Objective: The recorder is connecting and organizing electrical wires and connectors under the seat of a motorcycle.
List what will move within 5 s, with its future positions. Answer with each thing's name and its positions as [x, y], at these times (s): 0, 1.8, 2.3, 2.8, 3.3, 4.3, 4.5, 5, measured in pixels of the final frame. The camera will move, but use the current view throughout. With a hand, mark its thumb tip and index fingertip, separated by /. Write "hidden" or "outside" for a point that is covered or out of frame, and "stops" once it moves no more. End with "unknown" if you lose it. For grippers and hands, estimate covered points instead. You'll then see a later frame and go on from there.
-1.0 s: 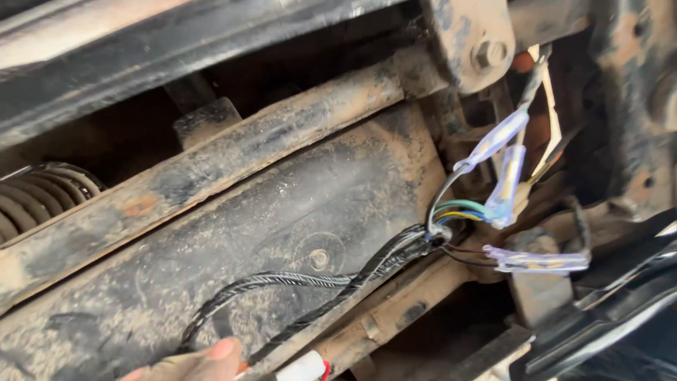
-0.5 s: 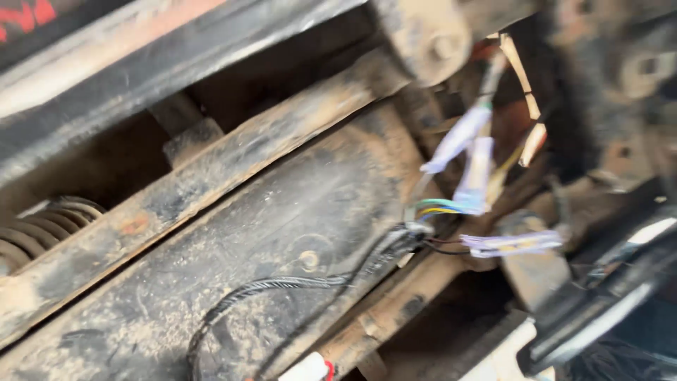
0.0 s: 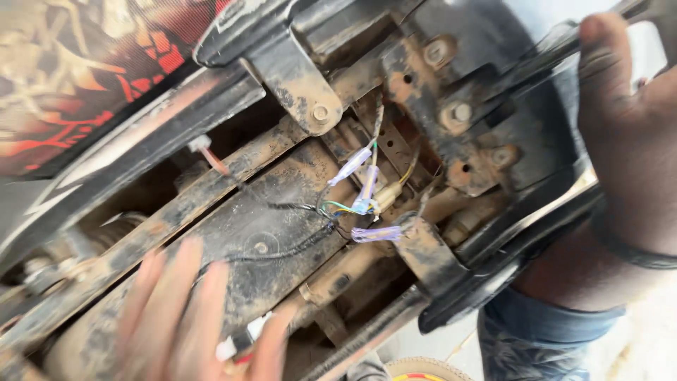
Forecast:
black wiring harness with purple and white connectors: [333, 215] [425, 213] [423, 219] [414, 204] [295, 278] [387, 211] [384, 211] [333, 253]
left hand: [284, 309]/[214, 265] [399, 227]/[406, 187] [399, 245]/[396, 210] [414, 222]/[393, 196] [407, 237]/[413, 225] [367, 234]/[360, 218] [367, 241]/[368, 230] [430, 226]/[401, 205]

